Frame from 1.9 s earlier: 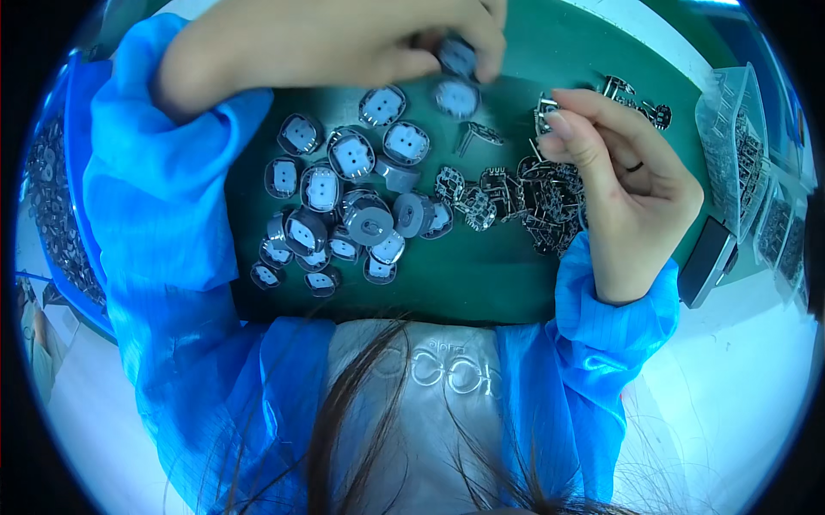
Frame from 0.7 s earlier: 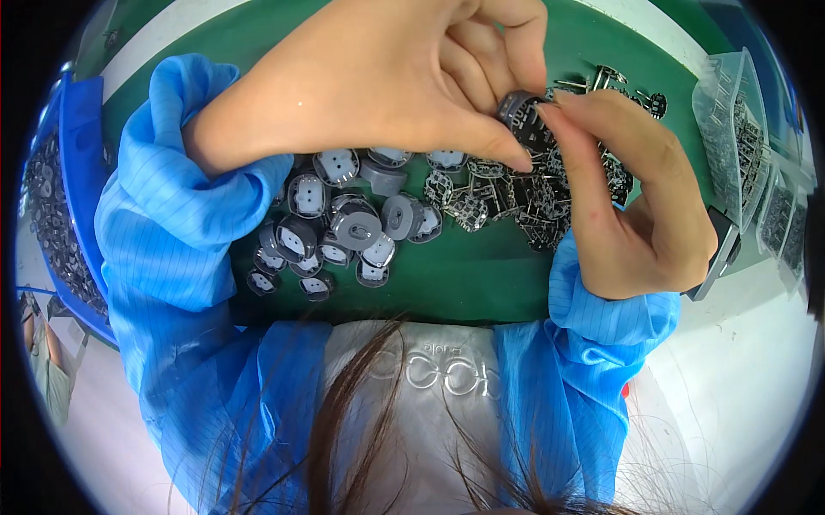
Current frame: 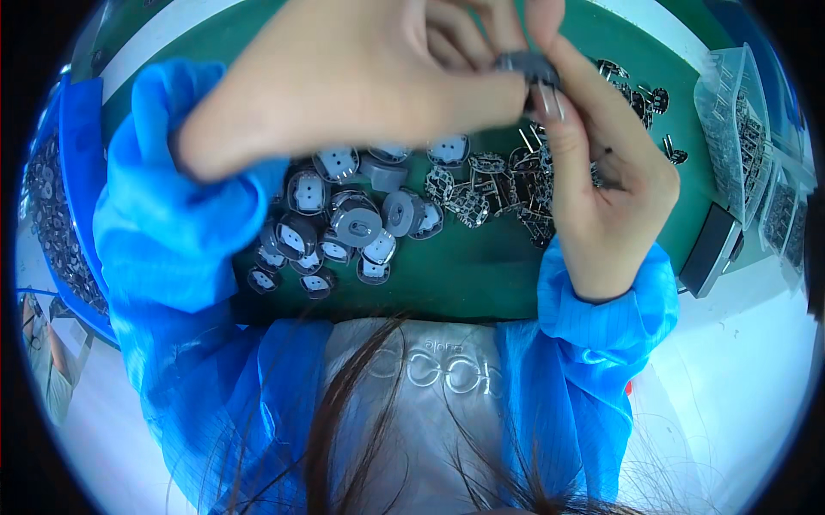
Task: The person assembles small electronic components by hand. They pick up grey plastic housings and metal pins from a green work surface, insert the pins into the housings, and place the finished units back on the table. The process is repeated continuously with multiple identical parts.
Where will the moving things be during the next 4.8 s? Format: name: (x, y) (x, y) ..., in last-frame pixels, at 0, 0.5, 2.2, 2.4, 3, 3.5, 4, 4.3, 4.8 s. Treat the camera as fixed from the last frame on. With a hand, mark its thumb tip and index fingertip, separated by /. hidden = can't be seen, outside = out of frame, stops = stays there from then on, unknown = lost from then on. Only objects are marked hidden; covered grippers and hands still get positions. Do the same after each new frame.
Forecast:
grey plastic housing: (447, 148) (447, 148) (509, 111) (512, 116) (515, 120) (519, 121) (522, 85) (533, 71) hidden
circuit board with metal pins: hidden hidden (523, 116) (525, 123) (529, 129) (534, 131) (538, 105) (549, 95) hidden
right hand: (527, 105)/(530, 54) (526, 158)/(487, 132) (551, 107)/(556, 89) (557, 107)/(564, 89) (556, 120)/(567, 98) (560, 119)/(572, 98) (538, 94)/(545, 21) (533, 114)/(542, 45) (517, 179)/(492, 148)

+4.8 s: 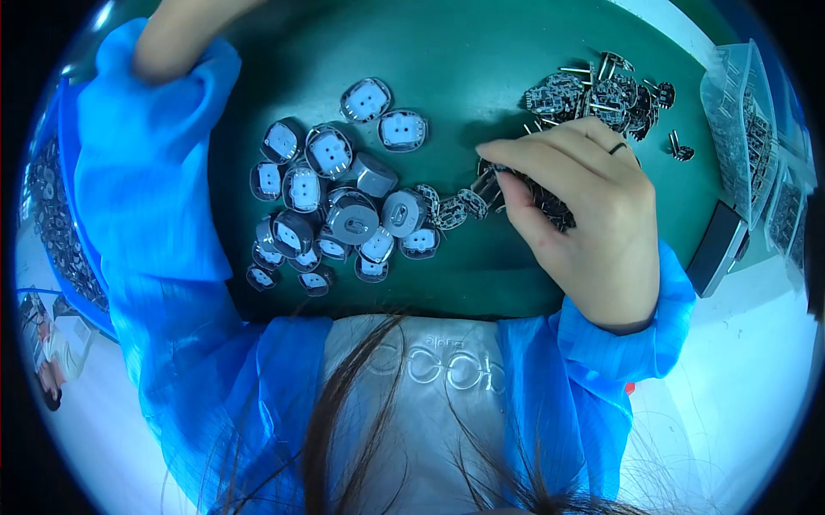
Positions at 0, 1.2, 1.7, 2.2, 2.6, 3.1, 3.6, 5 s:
grey plastic housing: (402, 130) (513, 109) (522, 85) hidden hidden hidden hidden hidden
grey plastic housing: (366, 100) (366, 100) (366, 100) (366, 100) (393, 89) (429, 77) (489, 111) (538, 105)
circuit board with metal pins: (487, 184) (529, 122) (541, 102) hidden hidden hidden hidden hidden
circuit board with metal pins: hidden hidden (490, 148) (490, 148) (511, 124) (495, 124) (502, 118) (552, 115)
left hand: outside (480, 137)/(492, 90) (495, 137)/(516, 92) unknown
right hand: (525, 176)/(499, 143) (552, 112)/(561, 78) (535, 101)/(541, 47) (508, 150)/(515, 112) (530, 115)/(539, 97) (525, 111)/(525, 93) (528, 109)/(535, 86) (570, 107)/(574, 78)

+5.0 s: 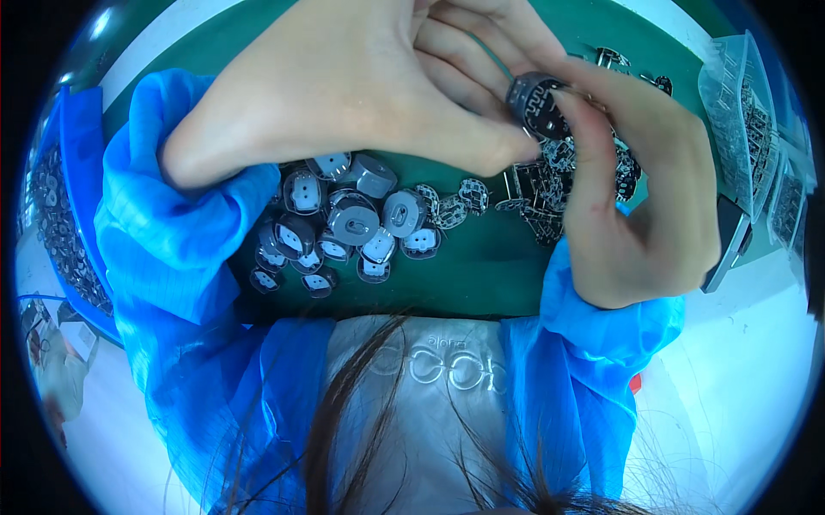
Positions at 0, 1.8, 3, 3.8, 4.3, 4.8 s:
grey plastic housing: (371, 175) (371, 175) (457, 91) (477, 120) (489, 112) (486, 101)
circuit board with metal pins: hidden (493, 159) (496, 130) (490, 129) (505, 122) (504, 118)
left hand: (536, 167)/(558, 90) outside (468, 128)/(484, 73) (453, 141)/(472, 104) (465, 145)/(510, 100) (467, 152)/(496, 96)
right hand: (567, 103)/(570, 74) (529, 173)/(490, 124) (513, 132)/(515, 98) (516, 121)/(537, 95) (528, 130)/(583, 117) (512, 124)/(559, 9)

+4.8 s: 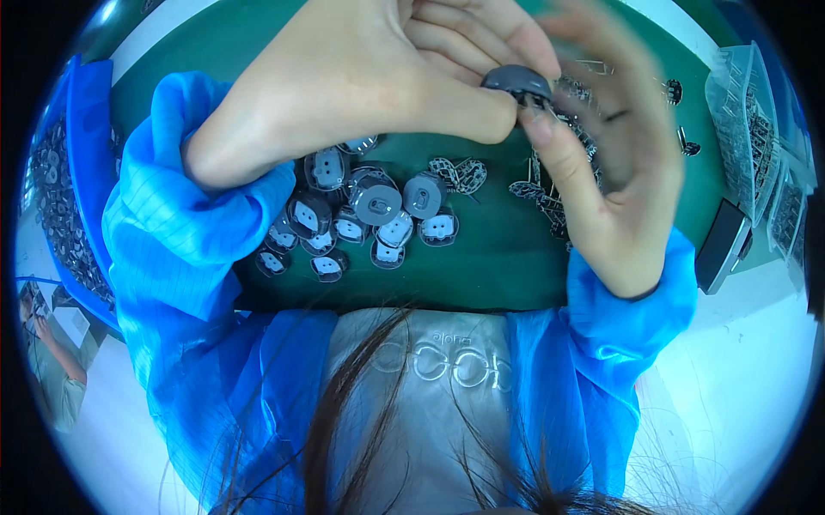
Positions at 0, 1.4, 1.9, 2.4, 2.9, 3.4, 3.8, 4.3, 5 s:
grey plastic housing: (517, 85) (525, 100) hidden hidden hidden hidden hidden hidden hidden
grey plastic housing: hidden hidden hidden hidden (528, 96) (516, 79) (604, 93) (601, 102) (593, 79)
pile of grey plastic housings: (357, 207) (357, 207) (357, 207) (357, 201) (452, 196) (440, 173) stops
circuit board with metal pins: hidden hidden hidden (558, 110) (626, 73) (646, 84) (613, 112) (609, 113) (608, 101)
left hand: (495, 133)/(522, 83) (484, 118)/(520, 67) unknown
right hand: (540, 109)/(585, 7) (540, 99)/(532, 32) (542, 208)/(528, 151) (551, 134)/(569, 126) (632, 93)/(640, 75) (654, 100)/(674, 75) (629, 113)/(645, 81) (629, 111)/(652, 83) (586, 88)/(610, 40)

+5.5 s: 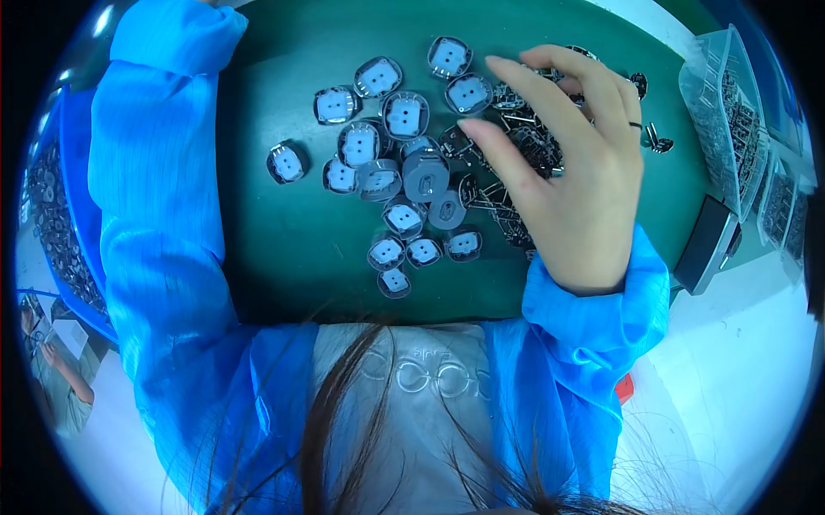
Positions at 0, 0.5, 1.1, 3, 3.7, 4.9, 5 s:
grey plastic housing: (469, 94) (469, 94) (470, 55) (532, 75) hidden hidden hidden
grey plastic housing: (449, 57) (449, 57) (449, 57) (449, 57) (449, 57) (442, 88) (436, 83)
grey plastic housing: (405, 116) (405, 116) (405, 116) (405, 116) (405, 116) (405, 116) (461, 118)
circuit board with metal pins: (455, 142) (455, 142) (459, 127) (549, 105) hidden hidden hidden
circuit board with metal pins: hidden hidden hidden hidden (494, 145) (540, 105) (529, 107)
left hand: outside outside (473, 56)/(484, 35) (505, 105)/(553, 76) unknown
right hand: (492, 129)/(504, 78) (545, 136)/(544, 98) (479, 154)/(479, 130) (544, 93)/(541, 46) (521, 154)/(523, 135) (564, 94)/(562, 65) (550, 97)/(550, 71)

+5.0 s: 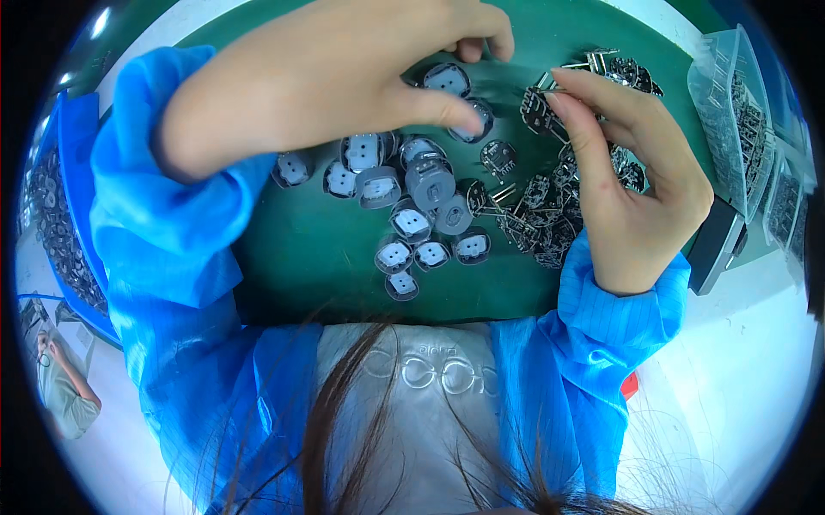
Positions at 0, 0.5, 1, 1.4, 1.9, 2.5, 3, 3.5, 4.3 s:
grey plastic housing: (446, 82) (460, 77) (512, 107) (517, 102) (538, 86) hidden hidden hidden hidden
grey plastic housing: (472, 120) (486, 111) (486, 111) (486, 111) (486, 111) (486, 111) (499, 110) (510, 109) (528, 95)
circuit board with metal pins: (541, 109) (523, 118) (524, 115) (532, 112) (545, 113) hidden hidden hidden hidden
circuit board with metal pins: (498, 158) (498, 158) (498, 158) (498, 158) (498, 158) (512, 162) (517, 115) (522, 114) (539, 100)
left hand: (451, 123)/(477, 51) (456, 104)/(510, 53) (490, 133)/(523, 92) (516, 154)/(547, 104) (519, 107)/(566, 78) (481, 76)/(510, 18) (491, 158)/(500, 77) (519, 172)/(507, 85) (553, 147)/(556, 96)
right hand: (563, 100)/(563, 74) (549, 105)/(557, 78) (551, 102)/(564, 82) (558, 102)/(567, 87) (559, 112)/(570, 49) (532, 165)/(527, 137) (543, 115)/(552, 86) (556, 107)/(558, 84) (549, 99)/(554, 76)

